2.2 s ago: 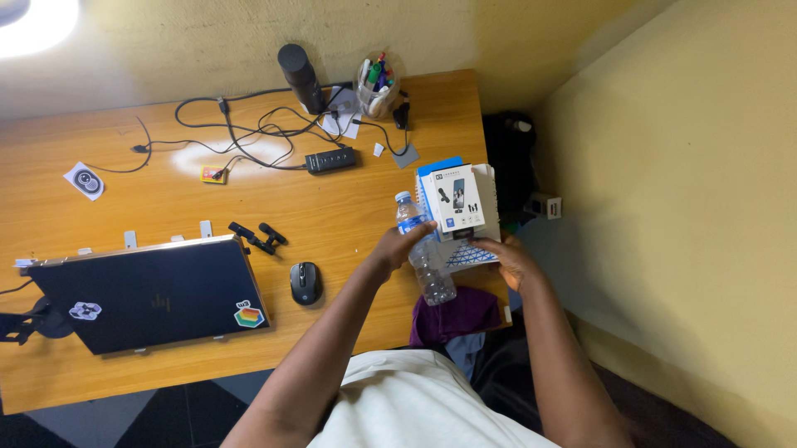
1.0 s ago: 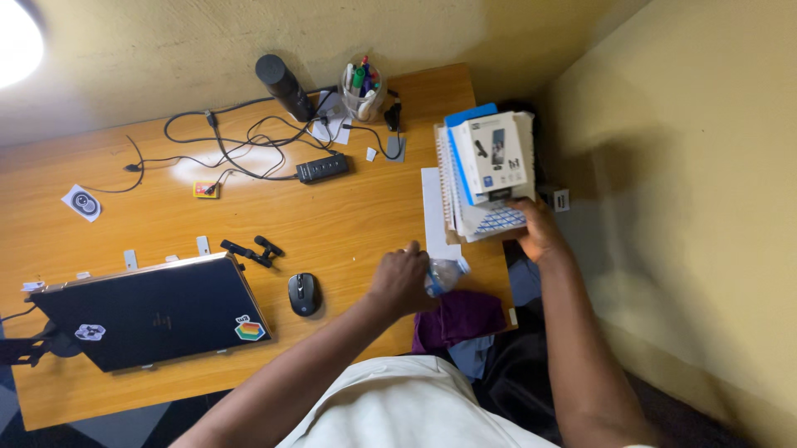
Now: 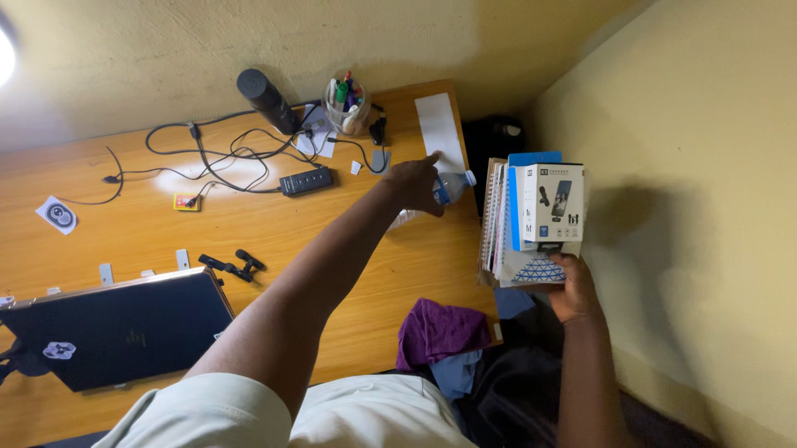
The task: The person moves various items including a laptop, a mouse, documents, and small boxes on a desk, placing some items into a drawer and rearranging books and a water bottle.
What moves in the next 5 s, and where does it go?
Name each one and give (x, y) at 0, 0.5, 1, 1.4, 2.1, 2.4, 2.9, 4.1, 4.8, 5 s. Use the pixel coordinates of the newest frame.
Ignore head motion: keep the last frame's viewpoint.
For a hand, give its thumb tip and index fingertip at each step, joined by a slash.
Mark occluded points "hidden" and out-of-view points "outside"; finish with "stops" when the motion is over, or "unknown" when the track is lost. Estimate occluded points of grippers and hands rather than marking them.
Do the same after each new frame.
clear plastic water bottle with crumpled tissue: (430, 199) (388, 220) (323, 330) (317, 343) (311, 355) (302, 362) (280, 383) (150, 408) (160, 404) (157, 403)
stack of notebooks with white box: (533, 221) (507, 202) (436, 141) (432, 142) stops
short black USB cable: (365, 157) (365, 157) (365, 157) (365, 157) (365, 157) (365, 157) (366, 156) (369, 263) (358, 297) (343, 292)
left hand: (437, 218)/(429, 186) (410, 225)/(400, 201) (346, 330)/(337, 285) (339, 344)/(327, 297) (336, 356)/(327, 303) (326, 364)/(321, 322) (301, 386)/(297, 343) (128, 415)/(177, 351) (153, 399)/(184, 363) (148, 405)/(186, 361)
right hand: (556, 255)/(548, 239) (532, 232)/(525, 216) (463, 159)/(457, 149) (452, 160)/(461, 152) (442, 175)/(439, 181) (440, 179)/(440, 182) (361, 190)/(362, 172) (317, 280)/(317, 245) (327, 327)/(334, 309) (305, 325)/(312, 310)

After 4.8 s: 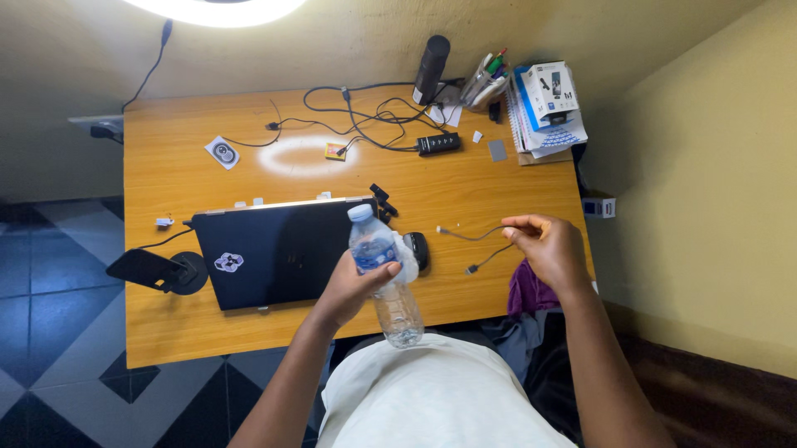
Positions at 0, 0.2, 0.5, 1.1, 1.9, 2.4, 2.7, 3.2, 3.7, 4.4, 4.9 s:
clear plastic water bottle with crumpled tissue: (386, 277) (391, 273) (374, 270) (419, 298) (368, 305) (377, 275) (385, 272) (380, 278) (376, 283) (370, 291) (387, 290)
short black USB cable: (501, 229) (497, 219) (505, 195) (450, 237) (361, 245) (375, 217) (387, 214) (382, 219) (381, 223) (377, 228) (393, 229)
black USB hub with cord: (438, 144) (438, 144) (438, 144) (438, 144) (426, 160) (480, 205) (483, 208) (490, 204) (515, 208) (520, 200) (512, 214)
long thin black cable: (327, 126) (327, 126) (327, 126) (327, 126) (327, 126) (327, 126) (327, 126) (327, 126) (327, 126) (377, 165) (383, 156)
left hand: (396, 264)/(396, 251) (402, 264)/(402, 246) (378, 257)/(383, 238) (439, 305)/(432, 277) (378, 291)/(371, 273) (389, 262)/(384, 249) (401, 259)/(395, 245) (394, 266)/(390, 254) (391, 274)/(388, 257) (383, 283)/(381, 264) (400, 280)/(398, 263)
right hand: (507, 234)/(508, 223) (505, 222)/(503, 214) (520, 195)/(513, 189) (439, 237)/(434, 229) (430, 168)/(426, 150) (470, 188)/(461, 191) (477, 176)/(460, 191) (502, 177)/(474, 198) (526, 195)/(493, 209) (543, 197)/(518, 204) (519, 218)/(506, 213)

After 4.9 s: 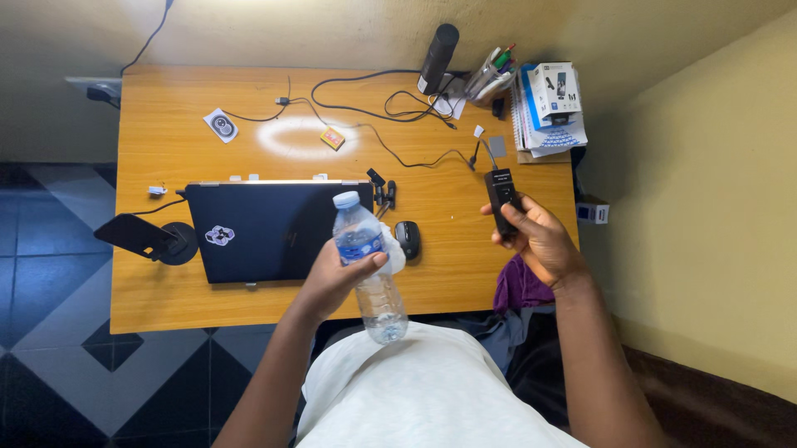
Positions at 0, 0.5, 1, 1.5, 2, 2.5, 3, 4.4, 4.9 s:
clear plastic water bottle with crumpled tissue: (370, 269) (399, 272) (418, 265) (437, 257) (447, 223) (449, 206) (436, 178) (453, 224) (418, 251)
short black USB cable: (382, 210) (413, 215) (429, 209) hidden hidden hidden hidden hidden (424, 188)
black USB hub with cord: (503, 203) (482, 240) (466, 265) (469, 267) (486, 282) (483, 276) (480, 282) (493, 285) (478, 275)
long thin black cable: (379, 137) (381, 142) (391, 142) (391, 142) (395, 144) (400, 138) (396, 122) stops
left hand: (384, 258)/(384, 243) (418, 259)/(411, 253) (434, 247)/(427, 246) (451, 235)/(441, 240) (437, 194)/(441, 198) (438, 173)/(443, 182) (421, 150)/(428, 155) (440, 192)/(447, 190) (408, 220)/(416, 214)
right hand: (509, 207)/(497, 202) (492, 232)/(483, 231) (467, 269)/(469, 256) (445, 180)/(458, 190) (460, 180)/(461, 186) (467, 183)/(463, 186) (468, 196)/(463, 194) (498, 185)/(491, 190) (491, 174)/(492, 179)

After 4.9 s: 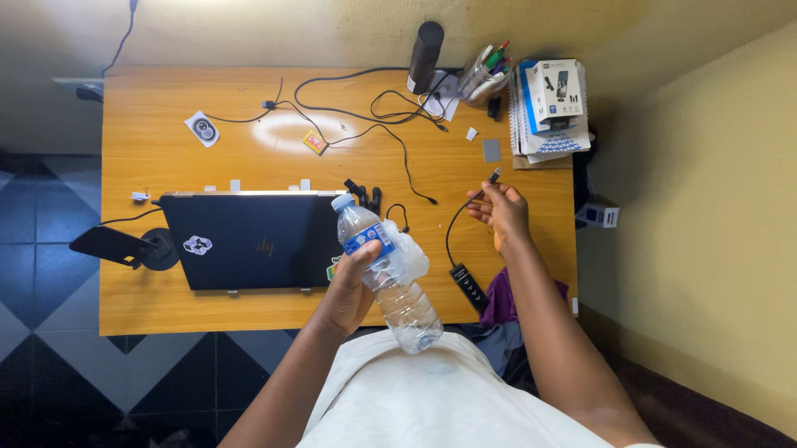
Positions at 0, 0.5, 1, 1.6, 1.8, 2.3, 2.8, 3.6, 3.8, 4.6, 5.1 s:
clear plastic water bottle with crumpled tissue: (389, 275) (360, 301) (351, 319) (393, 355) (388, 363) (419, 356) (454, 317) (436, 309) (420, 321) (356, 363) (376, 399)
short black USB cable: (397, 209) (404, 234) (434, 239) (446, 275) (500, 260) (484, 206) (489, 224) (471, 267) (485, 279) (458, 342) hidden
black USB hub with cord: (470, 287) (467, 291) (467, 291) (467, 291) (467, 291) (467, 291) (465, 282) (459, 266) (470, 284) (439, 349) (442, 349)
left hand: (375, 246)/(392, 233) (343, 261)/(376, 253) (341, 277)/(377, 272) (386, 316)/(414, 311) (379, 327)/(406, 309) (415, 322)/(431, 315) (453, 289)/(460, 292) (435, 281)/(446, 279) (415, 293)/(433, 285) (358, 337)/(384, 322) (393, 375)/(409, 370)
right hand: (486, 185)/(487, 189) (460, 224)/(456, 207) (463, 245)/(447, 251) (449, 287)/(438, 289) (495, 259)/(484, 269) (482, 209)/(487, 198) (486, 223)/(495, 223) (455, 279)/(466, 267) (480, 287)/(464, 285) (457, 344)/(436, 335) (457, 333)/(458, 339)

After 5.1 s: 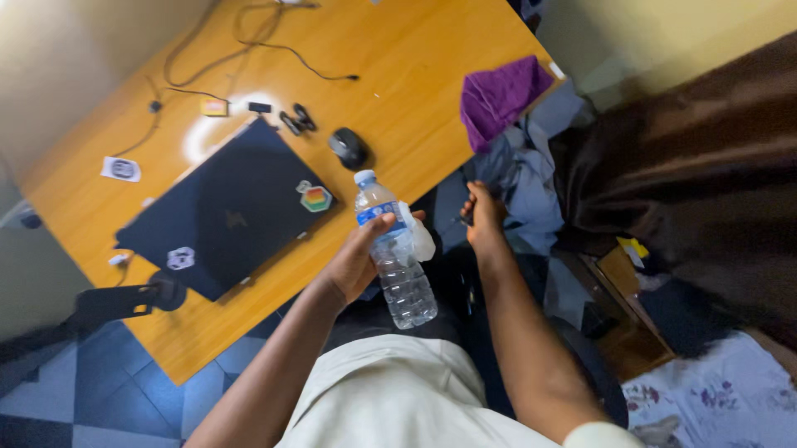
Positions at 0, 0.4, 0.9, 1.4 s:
clear plastic water bottle with crumpled tissue: (395, 253) (441, 230) (450, 229) (447, 238)
black USB hub with cord: (471, 209) (457, 178) (464, 190) (497, 226)
wooden desk drawer: hidden (468, 161) (463, 162) (470, 184)
left hand: (388, 215)/(416, 214) (439, 193)/(456, 199) (451, 193)/(462, 201) (451, 208)/(451, 218)
right hand: (471, 182)/(476, 187) (465, 152)/(460, 162) (472, 170)/(468, 176) (503, 203)/(499, 213)

